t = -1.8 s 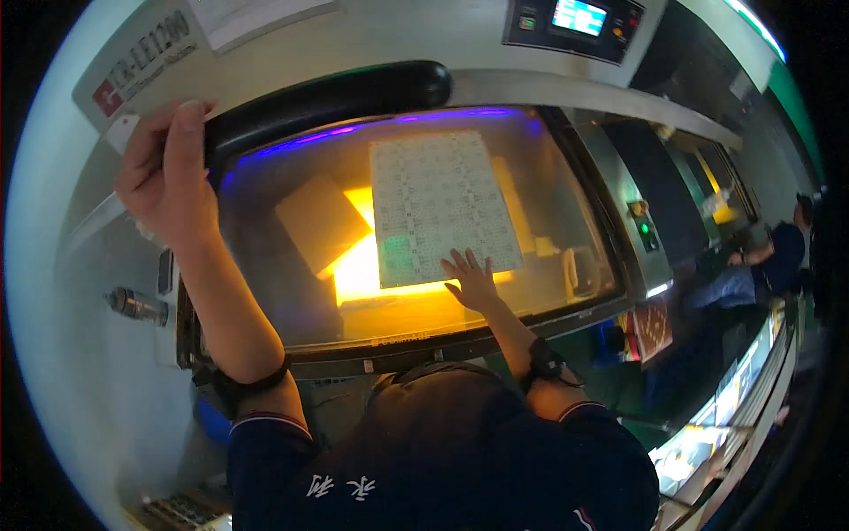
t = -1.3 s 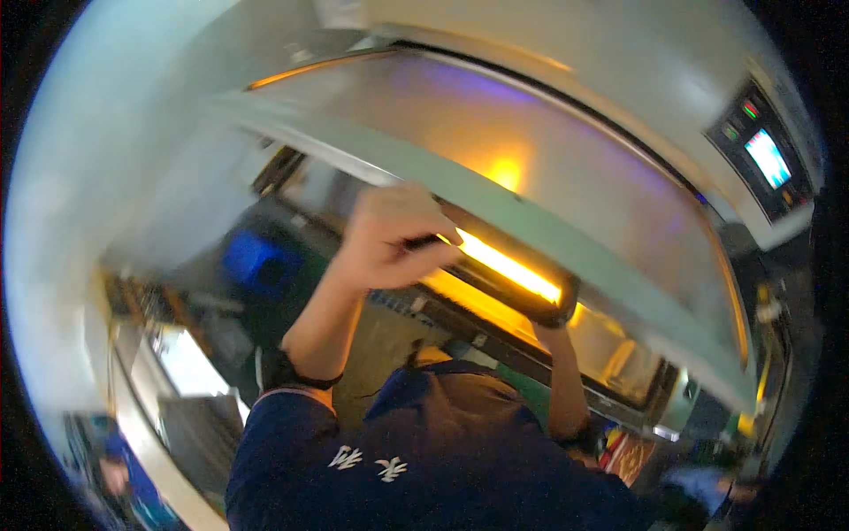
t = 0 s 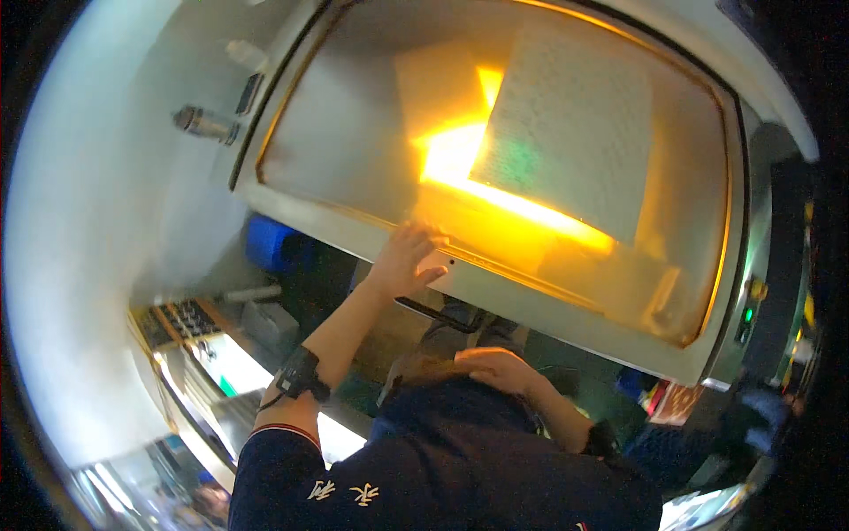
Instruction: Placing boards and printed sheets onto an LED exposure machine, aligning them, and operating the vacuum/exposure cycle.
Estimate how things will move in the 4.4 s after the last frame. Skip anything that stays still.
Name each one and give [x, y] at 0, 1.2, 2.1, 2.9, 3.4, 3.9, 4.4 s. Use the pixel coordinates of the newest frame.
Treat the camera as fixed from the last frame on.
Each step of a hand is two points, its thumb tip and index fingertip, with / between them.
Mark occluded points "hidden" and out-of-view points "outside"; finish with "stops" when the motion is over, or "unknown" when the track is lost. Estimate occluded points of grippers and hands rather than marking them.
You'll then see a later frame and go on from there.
yellow squeegee with blue edge: [444, 368] [499, 377] [573, 61] [566, 296] [632, 66] [596, 213] [581, 275]
clear vacuum frame lid with black handle: [491, 173] [570, 147] stops
left hand: [446, 271]/[447, 246] [475, 267]/[475, 236] [523, 53]/[531, 36] [485, 291]/[520, 261] [578, 48]/[597, 37] [537, 204]/[561, 175] [491, 283]/[525, 251]
right hand: [480, 366]/[464, 357] [570, 421]/[563, 403] [631, 93]/[613, 61] [616, 337]/[608, 306] [682, 98]/[665, 68] [652, 259]/[641, 224] [707, 314]/[739, 313]

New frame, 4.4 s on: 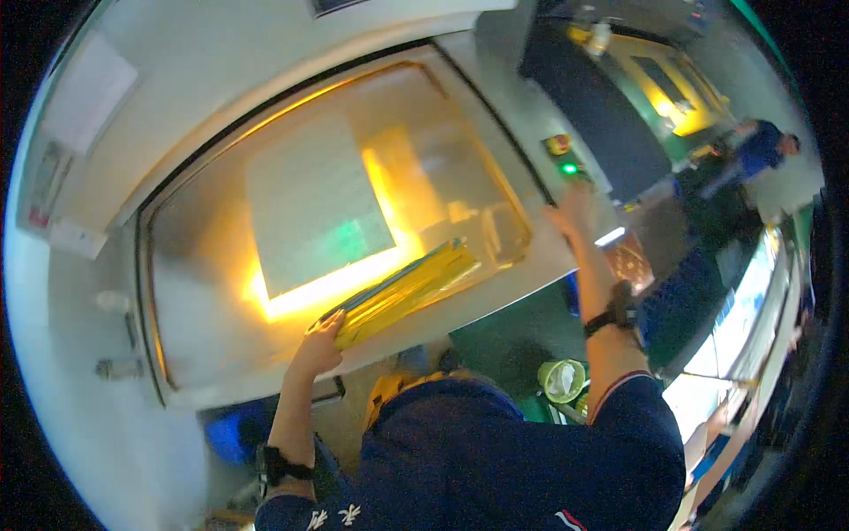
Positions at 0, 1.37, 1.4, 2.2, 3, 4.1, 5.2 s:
white printed circuit board: hidden hidden hidden hidden hidden [298, 184] [338, 253]
yellow squeegee with blue edge: [395, 292] [407, 269] [411, 285] [361, 345] [357, 316] hidden hidden
clear vacuum frame lid with black handle: hidden hidden hidden hidden hidden [327, 222] [284, 215]
left hand: [334, 350]/[340, 311] [335, 304]/[349, 272] [327, 330]/[349, 297] [329, 416]/[332, 391] [321, 345]/[318, 317] [305, 377]/[315, 365] [122, 407]/[127, 336]
right hand: [546, 211]/[575, 178] [574, 209]/[609, 187] [572, 207]/[607, 186] [516, 321]/[534, 305] outside [383, 99]/[373, 73] [393, 262]/[396, 234]

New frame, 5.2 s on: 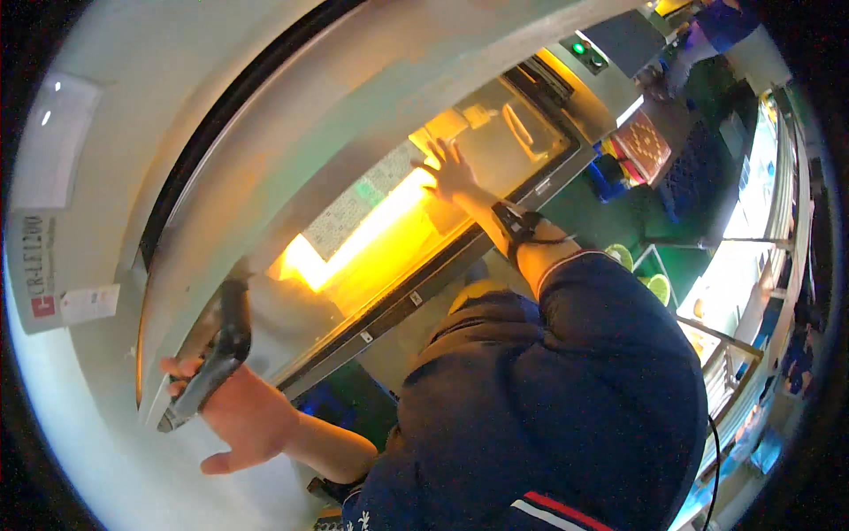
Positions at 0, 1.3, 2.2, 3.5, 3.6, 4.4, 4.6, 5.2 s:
white printed circuit board: [365, 199] [418, 285] [655, 440] [646, 451] [646, 451] [646, 451] [646, 451] hidden
green circuit board: hidden outside outside [489, 516] [489, 508] [264, 285] [259, 269] [263, 252]
clear vacuum frame lid with black handle: [312, 153] outside outside outside outside outside outside [208, 180]
left hand: [201, 469]/[172, 378] [326, 290]/[344, 276] [401, 341]/[405, 327] [465, 460]/[470, 464] [453, 456]/[461, 454] [250, 327]/[244, 312] [296, 332]/[282, 313] [284, 311]/[271, 294]
right hand: [423, 188]/[417, 159] [468, 322]/[480, 318] [601, 401]/[605, 397] outside outside [425, 457]/[435, 439] [404, 415]/[412, 392] [207, 279]/[154, 262]

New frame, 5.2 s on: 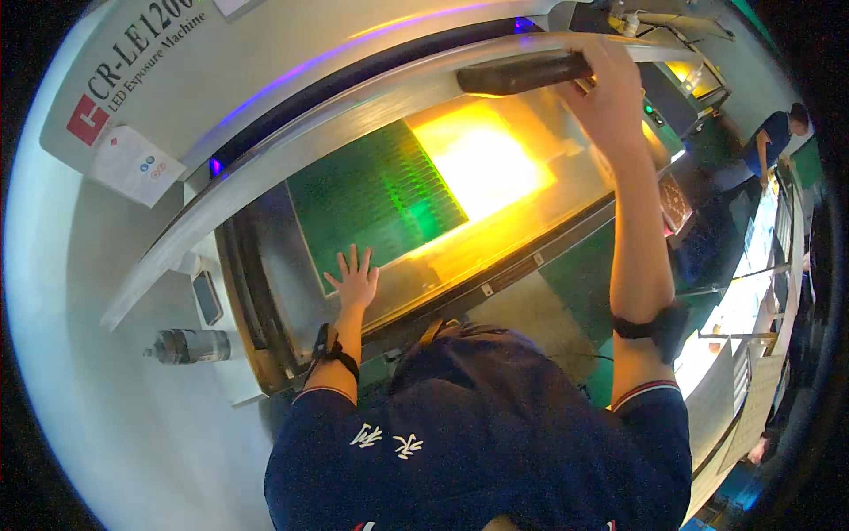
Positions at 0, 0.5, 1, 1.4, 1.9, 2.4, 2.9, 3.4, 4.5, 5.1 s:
yellow squeegee with blue edge: hidden hidden hidden hidden hidden hidden hidden hidden [384, 273] [308, 143]
clear vacuum frame lid with black handle: [358, 106] [429, 194] [432, 201] stops
left hand: [375, 268]/[363, 249] [477, 291]/[485, 275] [454, 268]/[435, 242] [453, 272]/[420, 249] [481, 280]/[423, 265] [483, 262]/[422, 248] [476, 267]/[431, 242] [433, 323]/[416, 295] [341, 306]/[343, 275] [276, 171]/[280, 155]
right hand: [558, 87]/[569, 45] [540, 302]/[547, 295] [538, 213]/[532, 213] outside outside [619, 208]/[615, 216] [531, 261]/[528, 254] [536, 293]/[538, 288] [438, 253]/[409, 246] [351, 124]/[325, 120]

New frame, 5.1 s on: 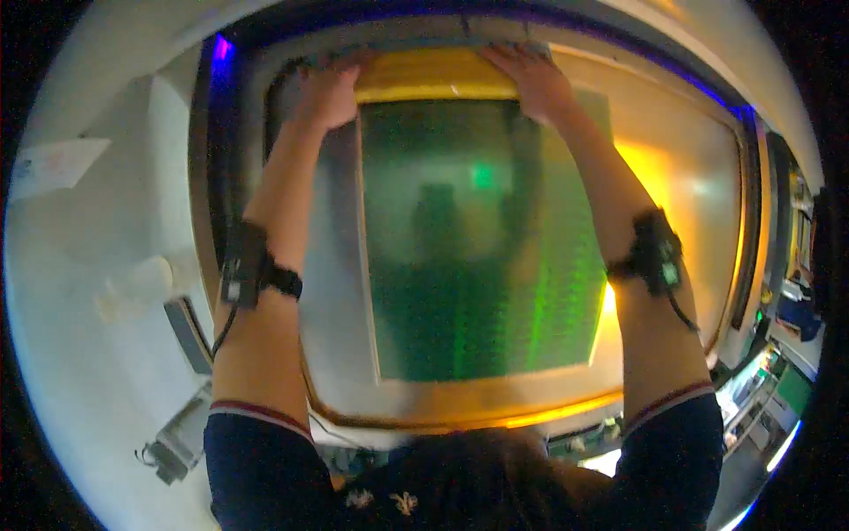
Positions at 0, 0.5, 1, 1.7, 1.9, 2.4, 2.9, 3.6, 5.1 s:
yellow squeegee with blue edge: [431, 73] [473, 315] [506, 369] [533, 142] [545, 77] [537, 330] [554, 355] [601, 344] [558, 371]
left hand: [346, 94]/[363, 62] [410, 344]/[419, 304] [447, 396]/[459, 373] [458, 148]/[487, 109] [467, 87]/[491, 57] [495, 354]/[513, 316] [497, 414]/[515, 377] [548, 390]/[560, 357] [492, 403]/[514, 369]
right hand: [526, 88]/[484, 51] [541, 325]/[517, 307] [562, 384]/[541, 368] [609, 162]/[588, 129] [616, 101]/[592, 66] [605, 334]/[593, 316] [671, 338]/[675, 306] [730, 302]/[744, 302] [610, 381]/[621, 364]

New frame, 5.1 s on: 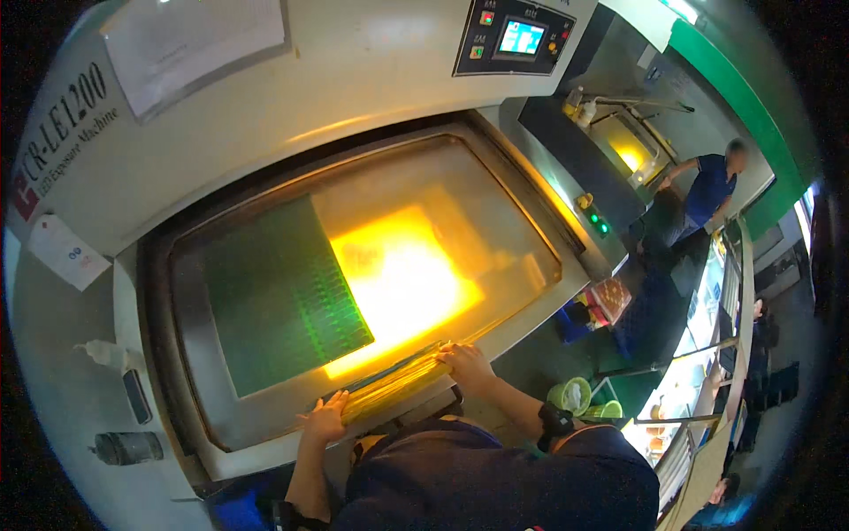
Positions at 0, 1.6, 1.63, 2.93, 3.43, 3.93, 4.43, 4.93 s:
white printed circuit board: hidden [394, 211] [394, 211] [447, 268] [591, 430] [643, 478] [658, 479] hidden
beige printed circuit boards: [703, 471] [703, 471] [703, 471] [703, 471] [703, 471] [703, 471] [708, 494] [682, 491]
clear vacuum frame lid with black handle: hidden [377, 259] [381, 265] [481, 104] stops
left hand: [345, 427]/[349, 395] [389, 369]/[374, 353] [395, 375]/[375, 363] [409, 366]/[406, 335] [421, 419]/[426, 393] [520, 441]/[530, 419] [583, 458]/[593, 440] [635, 454]/[635, 449]
right hand: [449, 371]/[439, 350] [483, 391]/[481, 367] [478, 391]/[474, 367] [488, 313]/[501, 306] [571, 502]/[563, 494] [613, 496]/[609, 492] [680, 477]/[689, 470] [616, 502]/[634, 492]

